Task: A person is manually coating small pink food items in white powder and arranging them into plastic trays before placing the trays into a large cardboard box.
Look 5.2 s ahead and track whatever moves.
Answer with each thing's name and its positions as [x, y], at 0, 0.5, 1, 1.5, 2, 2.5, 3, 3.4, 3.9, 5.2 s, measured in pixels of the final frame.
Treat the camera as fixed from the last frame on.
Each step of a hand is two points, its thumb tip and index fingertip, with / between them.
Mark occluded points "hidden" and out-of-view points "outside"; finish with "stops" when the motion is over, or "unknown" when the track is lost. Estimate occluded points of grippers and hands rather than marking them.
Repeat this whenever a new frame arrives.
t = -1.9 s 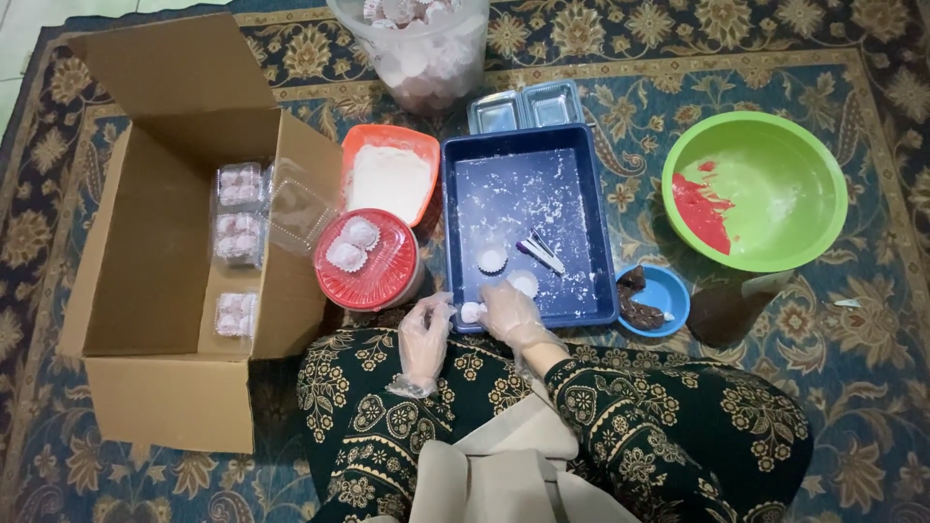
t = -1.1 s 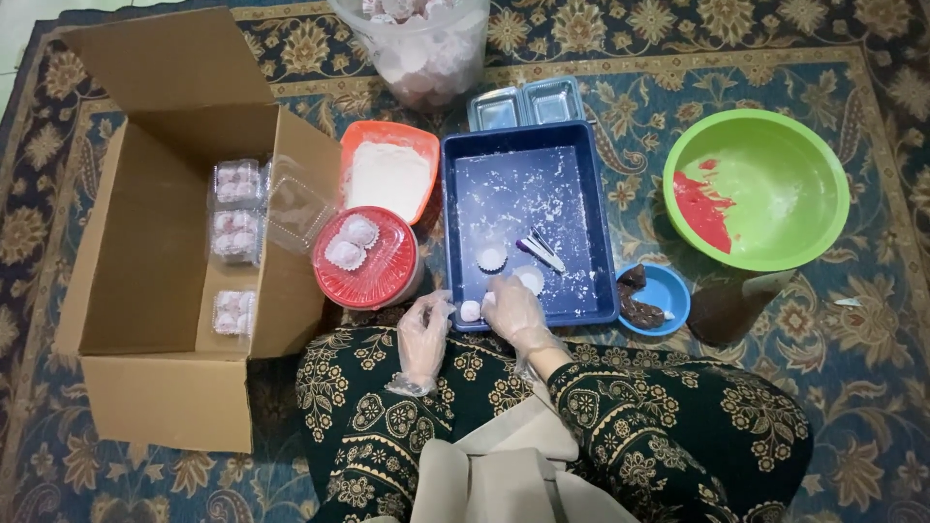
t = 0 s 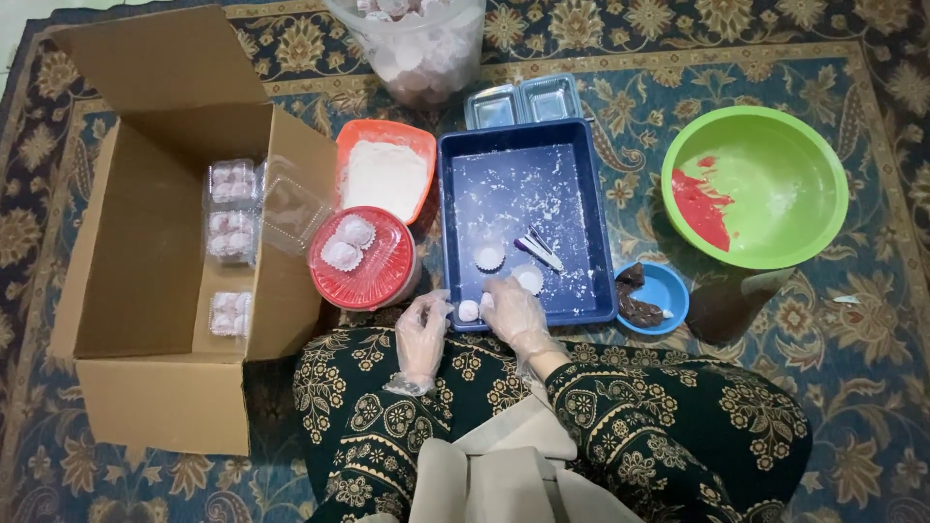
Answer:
powdered pink mochi ball: [487, 299] [487, 300] [488, 301] [488, 300] [488, 301] [488, 301] [491, 296] [485, 258] [490, 257] [367, 256]
white fluted paper cup: [488, 256] [488, 256] [488, 256] [488, 256] [488, 256] [488, 256] [488, 256] [488, 256] [488, 256] [367, 259]
left hand: [441, 303]/[446, 294] [440, 302]/[445, 294] [440, 302]/[444, 294] [440, 304]/[445, 294] [441, 303]/[445, 294] [440, 302]/[445, 293] [439, 301]/[444, 294] [435, 301]/[441, 292] [469, 287]/[473, 282] [349, 253]/[337, 231]
right hand: [481, 306]/[485, 293] [482, 304]/[484, 292] [483, 306]/[484, 292] [483, 306]/[485, 294] [482, 303]/[485, 293] [483, 304]/[485, 294] [483, 299]/[484, 287] [479, 254]/[482, 247] [498, 249]/[496, 242] [364, 265]/[356, 247]

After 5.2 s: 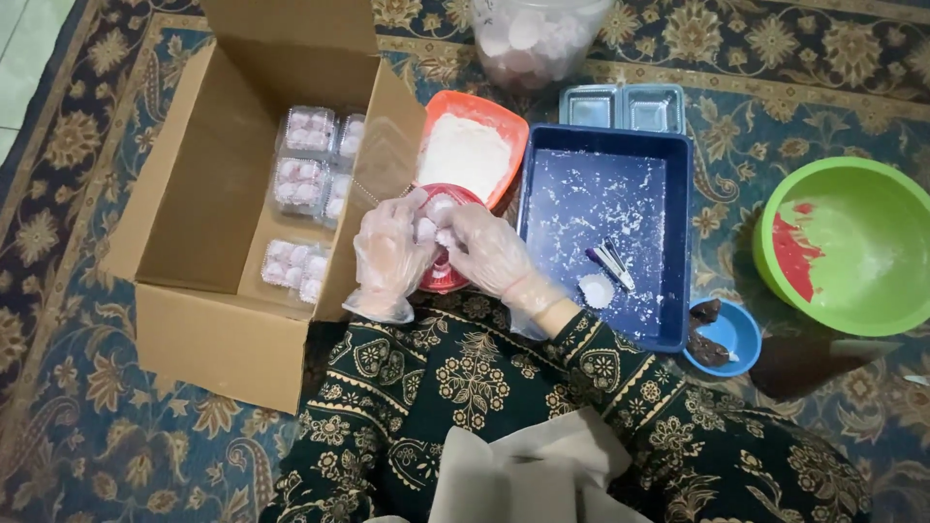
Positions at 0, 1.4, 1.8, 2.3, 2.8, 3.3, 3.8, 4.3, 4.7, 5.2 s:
powdered pink mochi ball: hidden hidden [525, 313] [563, 296] [602, 279] [572, 282] [549, 281] [554, 280] [557, 295] [585, 265]
white fluted paper cup: [596, 291] [596, 290] [557, 261] [552, 270] [550, 275] [565, 284] [549, 288] [554, 285] [557, 299] [585, 268]
left hand: [429, 230]/[420, 205] [582, 279]/[577, 276] [541, 255]/[533, 256] [535, 269]/[531, 267] [531, 274]/[527, 275] [545, 278]/[539, 279] [542, 265]/[558, 262] [545, 253]/[567, 264] [539, 254]/[554, 263] [476, 231]/[469, 233]
right hand: [441, 245]/[435, 225] [619, 302]/[618, 299] [532, 311]/[530, 296] [540, 307]/[555, 303] [592, 284]/[602, 265] [568, 285]/[576, 267] [598, 273]/[599, 260] [579, 284]/[584, 255] [557, 322]/[559, 270] [576, 279]/[573, 247]

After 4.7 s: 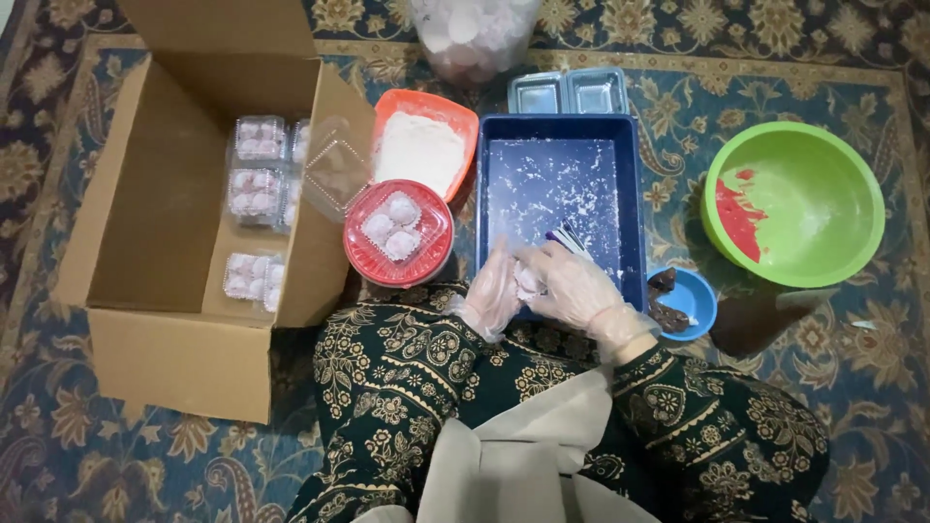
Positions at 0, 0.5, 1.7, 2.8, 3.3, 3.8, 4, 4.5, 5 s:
powdered pink mochi ball: [526, 279] [543, 244] [417, 221] [412, 232] stops
white fluted paper cup: [526, 283] [543, 247] [417, 224] [412, 235] stops
left hand: [507, 242]/[522, 249] [433, 220]/[428, 223] [400, 252]/[402, 243] [525, 301]/[529, 277] [605, 215]/[589, 229] [561, 278]/[549, 235] [564, 280]/[556, 235] [609, 256]/[588, 250] [318, 168]/[314, 153]
right hand: [525, 303]/[521, 253] [536, 258]/[530, 228] [413, 222]/[408, 205] [540, 215]/[532, 205] [563, 258]/[546, 267] [587, 226]/[550, 245] [583, 229]/[548, 246] [570, 222]/[563, 208] [506, 231]/[501, 216]

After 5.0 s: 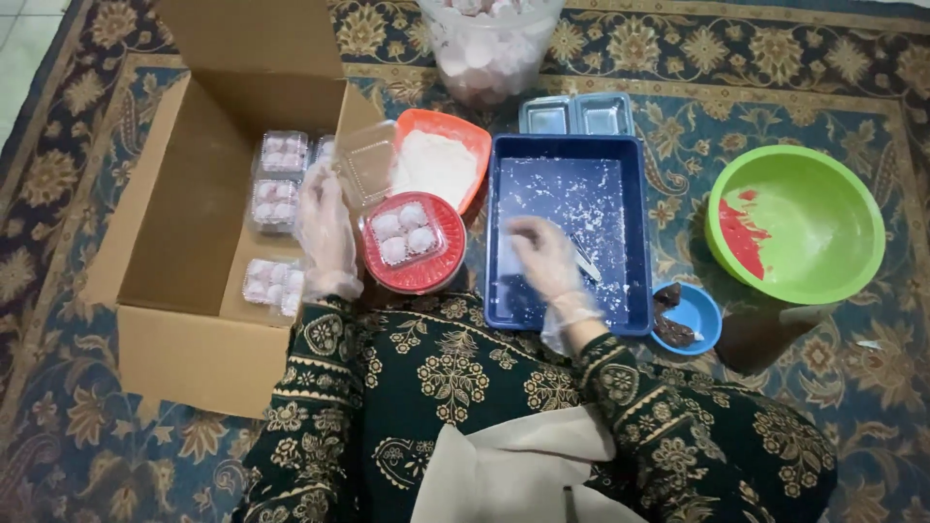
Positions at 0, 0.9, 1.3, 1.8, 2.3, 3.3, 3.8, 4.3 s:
clear plastic clamshell tray: [404, 232] [406, 233] [412, 233] [426, 249] stops
small purple and silver stapler: [584, 261] [584, 261] [584, 261] [584, 261] [571, 251] [485, 262] [474, 261] [475, 259]
powdered pink mochi ball: [394, 250] [393, 246] [399, 247] [421, 268] stops
powdered pink mochi ball: [421, 240] [420, 245] [425, 243] [445, 254] stops
left hand: [336, 177]/[333, 164] [384, 228]/[385, 214] [399, 274]/[377, 253] [447, 269]/[452, 276] [447, 267]/[450, 275] [455, 269]/[459, 275] stops
right hand: [510, 241]/[506, 227] [446, 239]/[442, 236] [443, 251]/[440, 229] [463, 255]/[453, 229] [565, 263]/[578, 235] [478, 249]/[479, 269] [463, 249]/[475, 271] [469, 247]/[476, 267]

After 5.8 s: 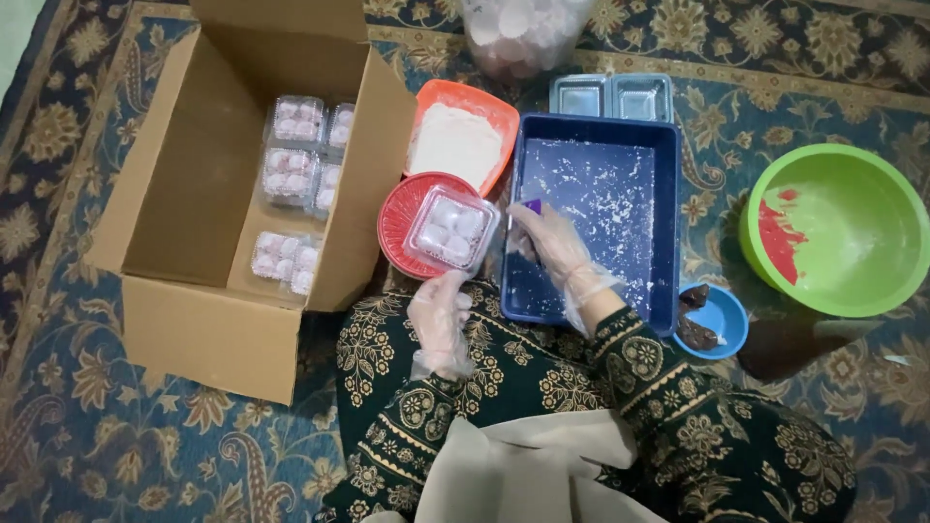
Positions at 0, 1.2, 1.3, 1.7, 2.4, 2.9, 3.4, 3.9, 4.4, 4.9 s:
clear plastic clamshell tray: [452, 230] [448, 228] [449, 227] [449, 227] [432, 226] [421, 220] [421, 218] [421, 217] [428, 229] [406, 252]
small purple and silver stapler: [527, 212] [489, 260] [488, 261] [489, 260] hidden hidden hidden [687, 228] stops
powdered pink mochi ball: [433, 237] [435, 244] [436, 243] [436, 243] [414, 233] [413, 238] [414, 236] [412, 238] [420, 249] [394, 273]
powdered pink mochi ball: [458, 248] [462, 240] [462, 240] [462, 240] [439, 245] [439, 226] [439, 225] [439, 225] [447, 238] [426, 260]
left hand: [461, 272]/[458, 278] [475, 265]/[476, 268] [472, 262]/[474, 266] [473, 265]/[473, 268] [444, 271]/[440, 272] [390, 258]/[395, 263] [395, 243]/[396, 247] [395, 235]/[397, 242] [399, 246]/[401, 253] [390, 233]/[379, 200]
right hand: [507, 208]/[514, 220] [479, 249]/[491, 270] [478, 250]/[492, 270] [477, 253]/[494, 270] [554, 214]/[556, 229] [682, 193]/[711, 202] [672, 191]/[710, 169] [459, 220]/[450, 207] [466, 228]/[465, 227] [448, 243]/[446, 242]

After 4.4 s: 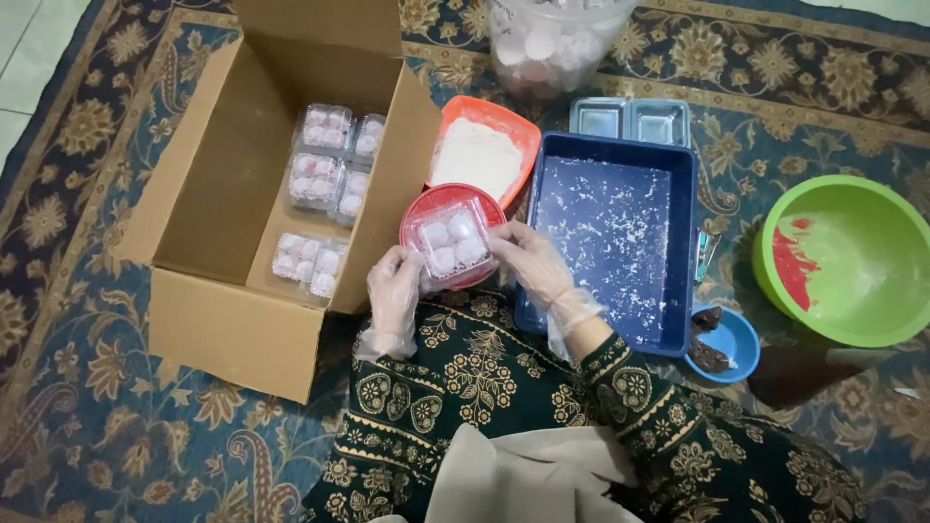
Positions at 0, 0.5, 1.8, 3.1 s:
clear plastic clamshell tray: [452, 241] [434, 262] [264, 213] hidden
powdered pink mochi ball: [443, 260] [421, 283] [247, 227] hidden
powdered pink mochi ball: [469, 251] [453, 271] [277, 229] hidden
left hand: [422, 256]/[424, 263] [421, 243]/[409, 211] [266, 205]/[264, 186] [276, 207]/[265, 192]
right hand: [490, 242]/[488, 241] [474, 256]/[471, 255] [496, 299]/[492, 295] [538, 297]/[534, 294]

